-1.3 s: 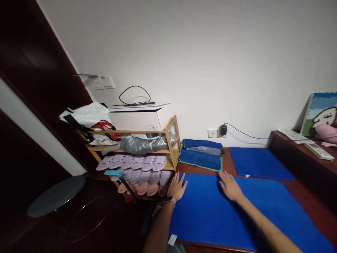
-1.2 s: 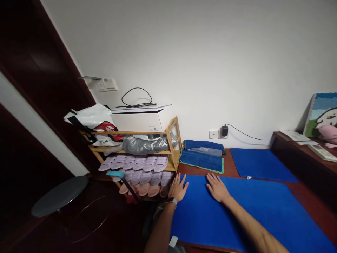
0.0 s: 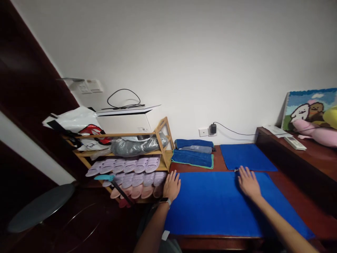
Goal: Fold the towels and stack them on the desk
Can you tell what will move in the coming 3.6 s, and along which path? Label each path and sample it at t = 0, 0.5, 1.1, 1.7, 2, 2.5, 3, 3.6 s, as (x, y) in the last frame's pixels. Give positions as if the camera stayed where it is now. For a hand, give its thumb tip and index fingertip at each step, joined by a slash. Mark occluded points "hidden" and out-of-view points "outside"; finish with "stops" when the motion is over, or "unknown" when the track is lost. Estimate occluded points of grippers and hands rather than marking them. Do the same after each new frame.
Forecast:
left hand: (180, 179)/(179, 173) (188, 195)/(187, 185) (185, 194)/(185, 185) (173, 214)/(173, 200) (173, 215)/(173, 201) (172, 215)/(173, 202) (188, 183)/(188, 175) (184, 179)/(183, 171)
right hand: (239, 177)/(239, 168) (213, 193)/(212, 183) (272, 194)/(273, 185) (214, 201)/(213, 188) (193, 211)/(191, 197) (296, 228)/(286, 216) (221, 182)/(220, 174) (264, 180)/(265, 172)

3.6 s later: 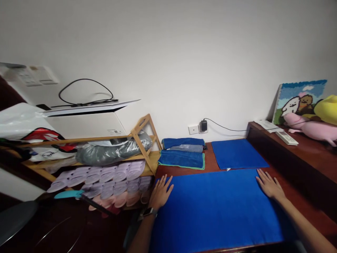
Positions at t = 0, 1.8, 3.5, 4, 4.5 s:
blue towel: (217, 209) (218, 207) (173, 214) (169, 233) outside
left hand: (172, 185)/(172, 176) (299, 238)/(303, 228) unknown

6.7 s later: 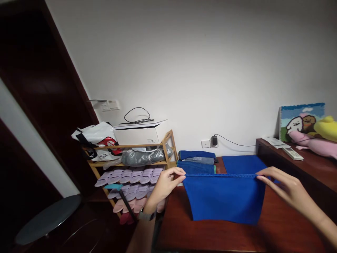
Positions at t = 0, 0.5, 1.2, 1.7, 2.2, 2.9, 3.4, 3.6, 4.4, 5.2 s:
blue towel: (225, 198) (224, 200) (214, 201) (218, 217) (214, 211) (219, 217) (221, 215) (220, 212) (216, 207) (216, 207)
left hand: (186, 177)/(182, 177) (187, 174)/(188, 177) (184, 176)/(189, 180) (195, 185)/(199, 182) (198, 205)/(196, 195) (201, 201)/(198, 192) (207, 198)/(205, 189) (207, 194)/(206, 186) (205, 189)/(202, 182) (222, 188)/(222, 181)
right hand: (262, 182)/(258, 179) (263, 177)/(261, 174) (275, 182)/(272, 176) (226, 185)/(225, 181) (221, 214)/(221, 201) (233, 206)/(233, 196) (234, 195)/(235, 188) (234, 193)/(235, 185) (231, 190)/(232, 182) (230, 189)/(230, 182)

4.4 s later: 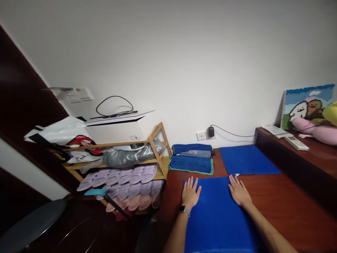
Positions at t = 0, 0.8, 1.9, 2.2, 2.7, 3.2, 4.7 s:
left hand: (202, 186)/(198, 178) (220, 185)/(219, 176) (201, 190)/(200, 179) (226, 196)/(222, 185) (190, 200)/(186, 190) (220, 203)/(217, 190) (233, 221)/(229, 204)
right hand: (229, 185)/(230, 176) (228, 184)/(228, 176) (228, 189)/(229, 180) (229, 190)/(229, 181) (230, 192)/(231, 182) (235, 206)/(235, 193) (238, 225)/(240, 209)

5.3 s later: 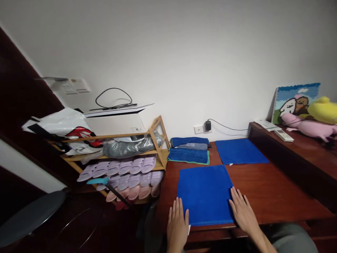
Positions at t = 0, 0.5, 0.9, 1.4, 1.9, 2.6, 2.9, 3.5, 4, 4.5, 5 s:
left hand: (185, 211)/(181, 197) (222, 196)/(219, 182) (194, 197)/(190, 186) (183, 200)/(180, 188) (203, 184)/(201, 173) (183, 178)/(181, 171) (184, 178)/(181, 170) (209, 182)/(206, 173) (189, 185)/(186, 176) (215, 185)/(212, 175) (187, 196)/(184, 186)
right hand: (229, 201)/(231, 189) (228, 197)/(228, 186) (227, 197)/(229, 186) (222, 176)/(223, 169) (220, 173)/(222, 166) (220, 173)/(222, 167) (221, 178)/(223, 171) (222, 179)/(223, 172) (224, 184)/(225, 176) (225, 189)/(226, 179) (225, 189)/(226, 179)

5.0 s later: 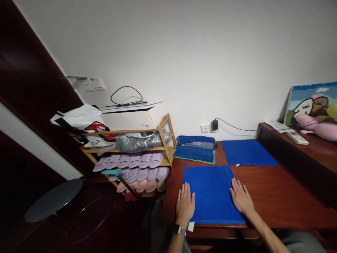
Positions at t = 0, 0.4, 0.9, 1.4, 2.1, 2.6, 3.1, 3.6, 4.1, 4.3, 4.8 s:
left hand: (192, 193)/(189, 182) (192, 192)/(190, 182) (216, 199)/(213, 186) (188, 205)/(185, 192) (207, 200)/(205, 186) (196, 202)/(193, 190) (188, 205)/(185, 191) (232, 193)/(229, 182) (187, 194)/(183, 183) (187, 194)/(184, 183) (221, 183)/(218, 174)
right hand: (230, 189)/(232, 179) (234, 202)/(235, 190) (233, 202)/(235, 190) (234, 210)/(234, 196) (234, 210)/(236, 197) (235, 212)/(236, 198) (230, 193)/(232, 183) (231, 194)/(230, 184) (229, 190)/(230, 181) (225, 178)/(226, 170) (225, 177)/(225, 169)

